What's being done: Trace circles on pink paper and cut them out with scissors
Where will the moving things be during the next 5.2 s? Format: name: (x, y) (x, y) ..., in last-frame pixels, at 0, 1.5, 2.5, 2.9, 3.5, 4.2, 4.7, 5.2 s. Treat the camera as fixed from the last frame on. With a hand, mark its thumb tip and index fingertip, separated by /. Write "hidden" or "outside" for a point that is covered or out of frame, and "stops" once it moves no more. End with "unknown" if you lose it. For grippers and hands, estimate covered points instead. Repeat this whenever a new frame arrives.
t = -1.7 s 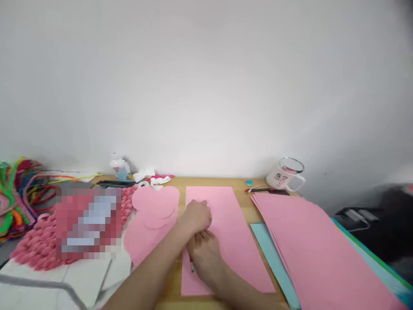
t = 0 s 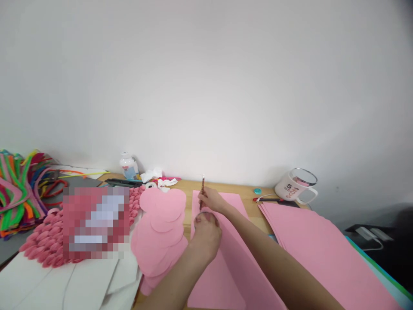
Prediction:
dark red pencil: (203, 191) (228, 196) (249, 231) (231, 218) (221, 219) (254, 244) (266, 260) (261, 285)
thin white tape ring: (206, 221) (215, 257) stops
left hand: (207, 239)/(211, 230) (210, 281)/(215, 275) (207, 276)/(216, 262) (216, 267)/(231, 257) (219, 273)/(232, 258) (216, 270)/(234, 259) (219, 265)/(225, 262) (224, 267)/(228, 262)
right hand: (196, 196)/(197, 197) (224, 194)/(224, 201) (243, 227)/(240, 233) (228, 218)/(230, 214) (218, 221)/(219, 214) (247, 245)/(250, 241) (253, 260)/(255, 258) (247, 282)/(243, 280)

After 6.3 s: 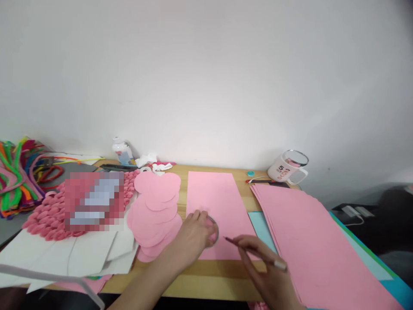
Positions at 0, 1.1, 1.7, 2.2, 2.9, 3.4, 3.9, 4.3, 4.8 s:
dark red pencil: (254, 252) (179, 212) (212, 194) (245, 197) (248, 197) (249, 195) (241, 193) (224, 194) (240, 194)
thin white tape ring: (205, 231) hidden (205, 228) (200, 227) (227, 228) stops
left hand: (211, 239)/(216, 234) (208, 239)/(217, 228) (206, 237)/(218, 233) (196, 237)/(209, 237) (227, 241)/(228, 242) (229, 240)/(228, 241) (235, 243)/(240, 232) (236, 246)/(240, 233) (233, 242)/(242, 232)
right hand: (244, 250)/(240, 248) (181, 219)/(181, 219) (210, 199)/(210, 197) (240, 198)/(240, 199) (245, 197)/(242, 199) (248, 194)/(245, 195) (238, 193)/(237, 193) (220, 197)/(219, 195) (234, 196)/(235, 196)

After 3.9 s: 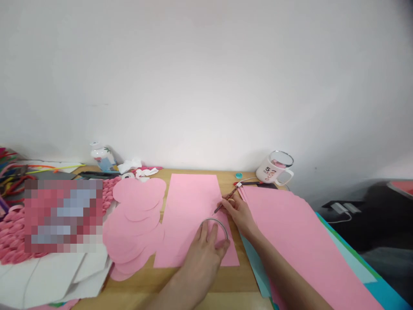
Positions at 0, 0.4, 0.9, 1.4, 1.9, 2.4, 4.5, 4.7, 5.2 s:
dark red pencil: (226, 200) (208, 201) (225, 200) (252, 223) (263, 258) (257, 274) (185, 230) (186, 222) (214, 197)
left hand: (220, 253)/(226, 241) (220, 256)/(225, 242) (217, 252)/(228, 240) (215, 249)/(230, 241) (213, 247)/(229, 242) (217, 245)/(226, 244) (240, 253)/(238, 240) (233, 259)/(233, 235) (218, 251)/(223, 238)
right hand: (222, 199)/(223, 199) (204, 205)/(204, 203) (219, 202)/(221, 202) (241, 224)/(244, 224) (247, 254)/(249, 252) (243, 264)/(238, 260) (192, 238)/(192, 243) (191, 227)/(189, 232) (213, 201)/(213, 203)

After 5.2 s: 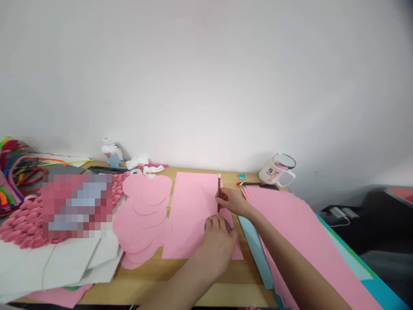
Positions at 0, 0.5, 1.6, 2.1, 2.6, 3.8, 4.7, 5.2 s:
dark red pencil: (219, 194) (241, 210) (240, 214) (341, 235) hidden (206, 191) (209, 187) (214, 183)
thin white tape ring: (218, 230) (218, 230) (173, 194) (188, 202) (195, 213) (186, 192) stops
pink paper sheet: (200, 211) (200, 211) (206, 214) (286, 220) (290, 227) stops
pink paper sheet: hidden hidden hidden (207, 212) (208, 228) (204, 230) stops
left hand: (223, 245)/(228, 233) (220, 249)/(221, 249) (174, 205)/(174, 204) (185, 214)/(189, 213) (187, 228)/(195, 225) (184, 205)/(190, 199) (188, 202)/(193, 191) (184, 199)/(193, 192)
right hand: (218, 198)/(218, 199) (234, 208)/(232, 207) (243, 212)/(236, 209) (324, 231)/(323, 226) unknown

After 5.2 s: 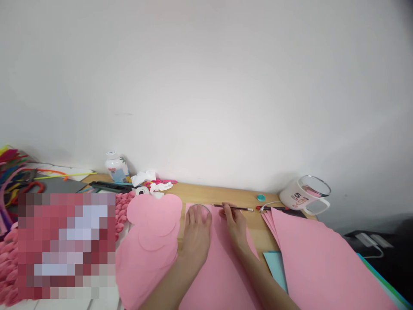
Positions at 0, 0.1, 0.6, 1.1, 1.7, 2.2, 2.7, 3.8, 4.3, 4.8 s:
dark red pencil: (233, 208) (232, 204) (219, 196) (232, 210) (233, 238) (226, 243) (206, 257) (186, 201) (181, 211) (189, 186)
left hand: (199, 227)/(207, 217) (198, 227)/(208, 217) (201, 223)/(208, 216) (202, 221)/(209, 218) (202, 220)/(207, 218) (208, 222)/(206, 214) unknown
right hand: (226, 205)/(222, 207) (226, 202)/(221, 205) (214, 195)/(214, 198) (226, 208)/(223, 211) (226, 235)/(221, 231) (222, 241)/(216, 238) (204, 251)/(195, 246) (188, 206)/(184, 205) (184, 213)/(179, 215) (185, 192)/(186, 188)

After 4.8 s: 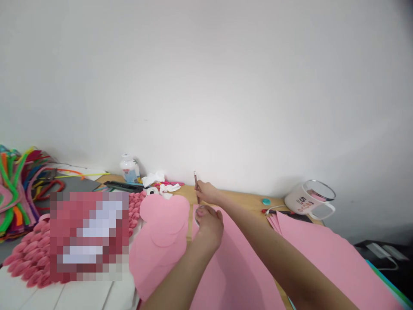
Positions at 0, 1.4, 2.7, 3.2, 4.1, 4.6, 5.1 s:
dark red pencil: (197, 188) (260, 216) (261, 200) (234, 195) (254, 202) (280, 220) (271, 232)
thin white tape ring: (205, 216) (234, 214) (234, 217) (233, 217) (235, 218) stops
left hand: (215, 239)/(219, 214) (235, 227)/(234, 225) (234, 230)/(244, 223) (238, 230)/(241, 220) (237, 228)/(241, 224) (243, 232)/(241, 226) (242, 230)/(240, 225)
right hand: (193, 192)/(194, 190) (257, 212)/(261, 220) (255, 200)/(255, 202) (229, 197)/(232, 192) (248, 204)/(253, 200) (269, 216)/(268, 219) (263, 225)/(257, 228)

